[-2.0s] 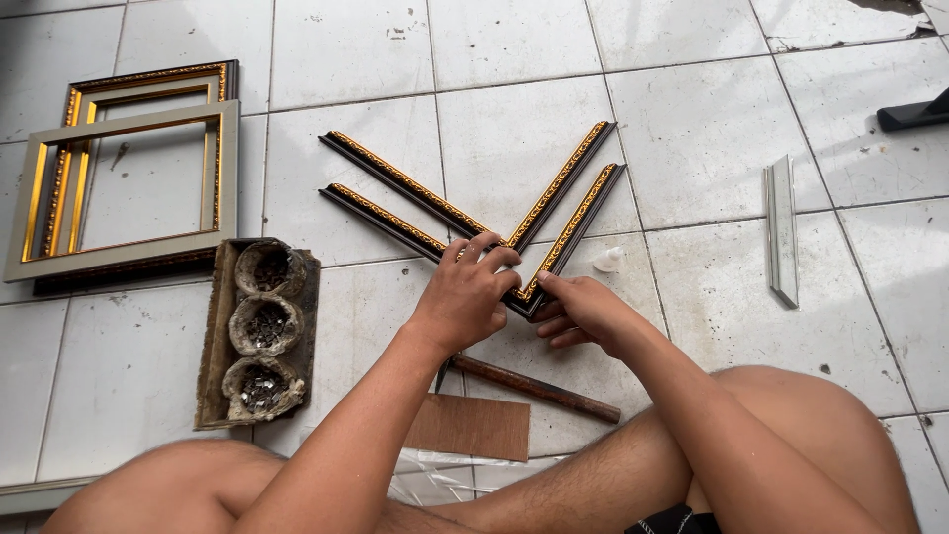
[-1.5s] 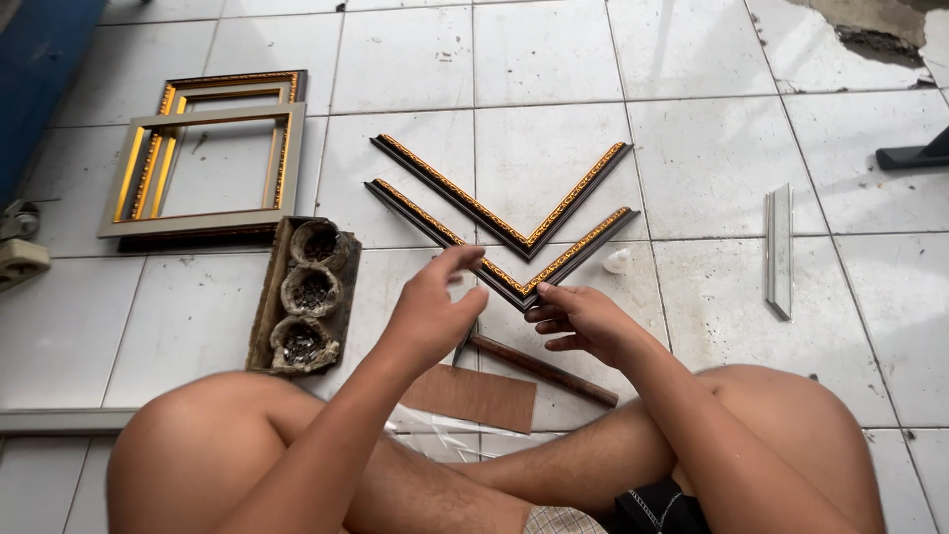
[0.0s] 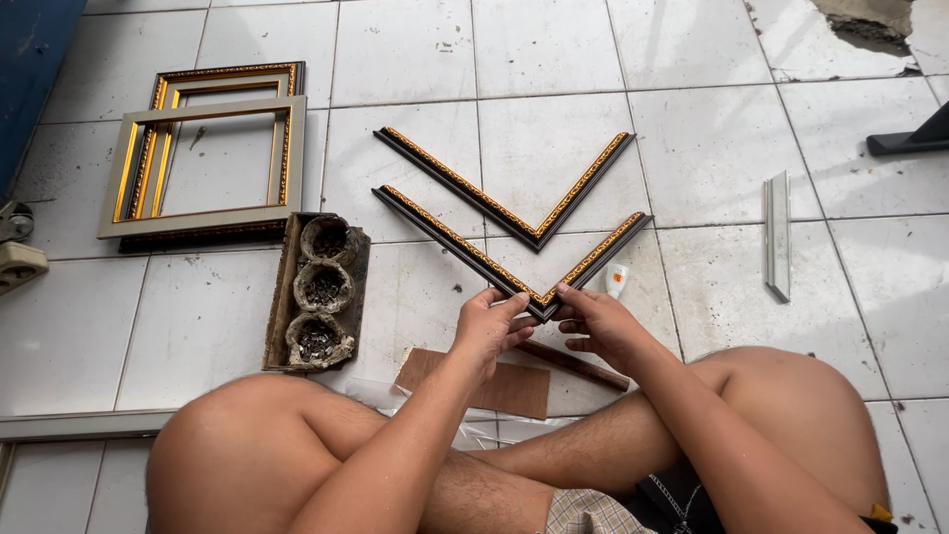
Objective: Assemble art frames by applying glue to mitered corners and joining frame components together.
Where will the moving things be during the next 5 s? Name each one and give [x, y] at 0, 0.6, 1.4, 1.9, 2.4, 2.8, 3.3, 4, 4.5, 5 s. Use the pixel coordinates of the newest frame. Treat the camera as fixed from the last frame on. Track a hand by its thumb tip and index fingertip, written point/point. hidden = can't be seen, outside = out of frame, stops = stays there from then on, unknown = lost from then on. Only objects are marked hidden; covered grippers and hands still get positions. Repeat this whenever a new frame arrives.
black and gold L-shaped frame half: [543, 309] [538, 305] [538, 303] [535, 296] [533, 285] [523, 288] [518, 291] stops
small white glue bottle: [615, 279] [615, 279] [615, 279] [615, 279] [615, 279] [615, 279] [615, 279] [611, 289] [612, 278] [587, 286]
left hand: [528, 294]/[520, 292] [525, 292]/[519, 289] [526, 291]/[519, 282] [522, 282]/[515, 263] [520, 300]/[488, 228] [537, 299]/[531, 254] [525, 302]/[529, 271] stops
right hand: [555, 284]/[551, 302] [550, 280]/[552, 298] [549, 278]/[551, 294] [547, 280]/[556, 291] [548, 289]/[556, 290] [536, 298]/[544, 299] [556, 317]/[545, 288] [634, 303]/[599, 282] [606, 286]/[599, 265] [584, 280]/[566, 269]

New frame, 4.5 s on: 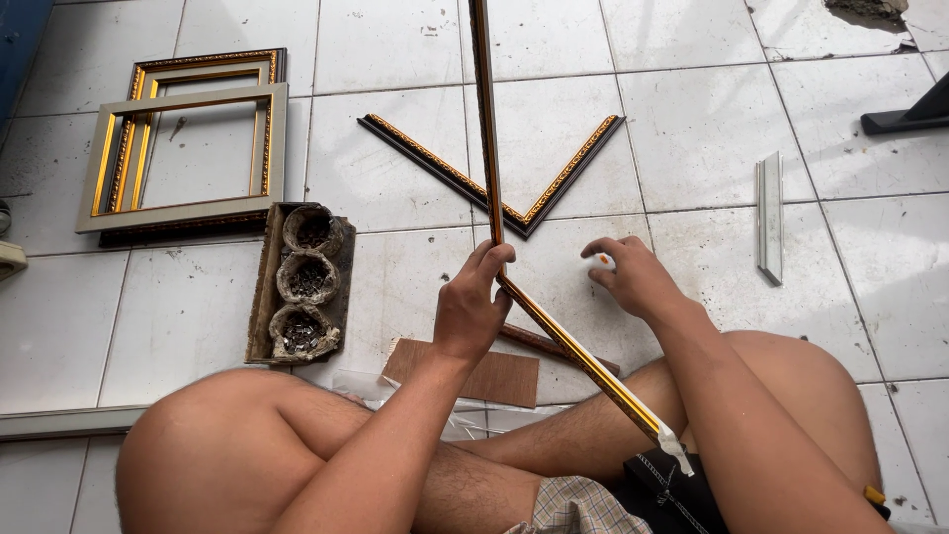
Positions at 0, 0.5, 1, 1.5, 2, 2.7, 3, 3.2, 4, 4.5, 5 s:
small white glue bottle: [602, 264] [575, 272] [579, 281] [583, 276] [577, 269] [560, 273] [556, 280] [553, 276] [559, 276] [559, 287] [561, 284]
right hand: [595, 272]/[589, 251] [571, 266]/[554, 255] [573, 247]/[566, 262] [591, 234]/[568, 255] [583, 226]/[572, 257] [538, 269]/[537, 235] [537, 271]/[533, 246] [535, 277]/[532, 262] [540, 284]/[538, 266] [545, 304]/[545, 288] [542, 301]/[548, 289]

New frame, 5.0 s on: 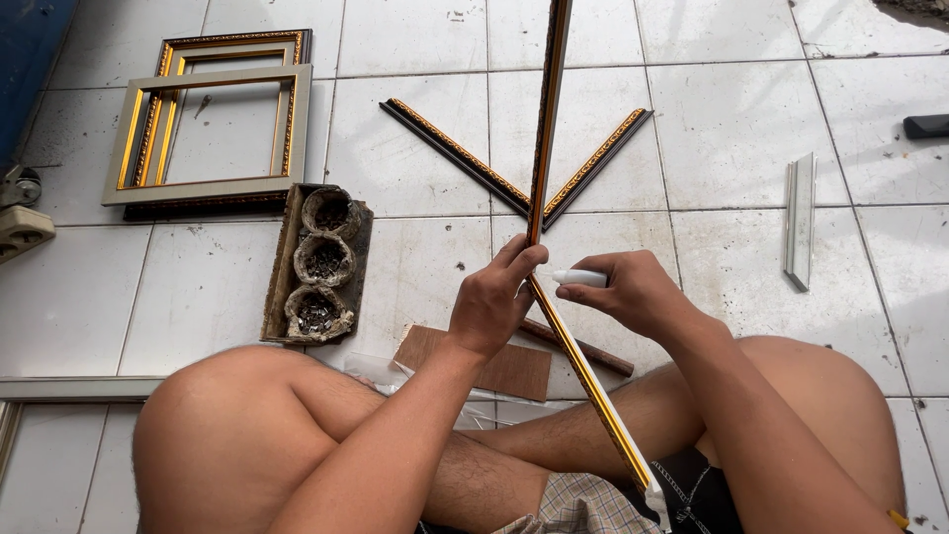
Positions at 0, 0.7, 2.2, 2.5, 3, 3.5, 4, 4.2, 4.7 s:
black and gold L-shaped frame half: [531, 273] [530, 274] [521, 271] [512, 266] [534, 266] [544, 278] [549, 276] stops
small white glue bottle: [581, 277] [579, 275] [601, 259] [594, 266] hidden hidden hidden hidden hidden
left hand: [525, 281]/[545, 261] [524, 281]/[544, 260] [521, 281]/[536, 249] [513, 280]/[519, 246] [536, 254]/[498, 219] [515, 230]/[512, 245] [524, 229]/[517, 243] [531, 232]/[521, 238] [528, 231]/[524, 238]
right hand: [561, 294]/[567, 282] [560, 290]/[568, 286] [603, 274]/[600, 249] [627, 270]/[630, 224] [601, 235]/[589, 243] [607, 225]/[602, 246] [612, 221]/[608, 239] stops

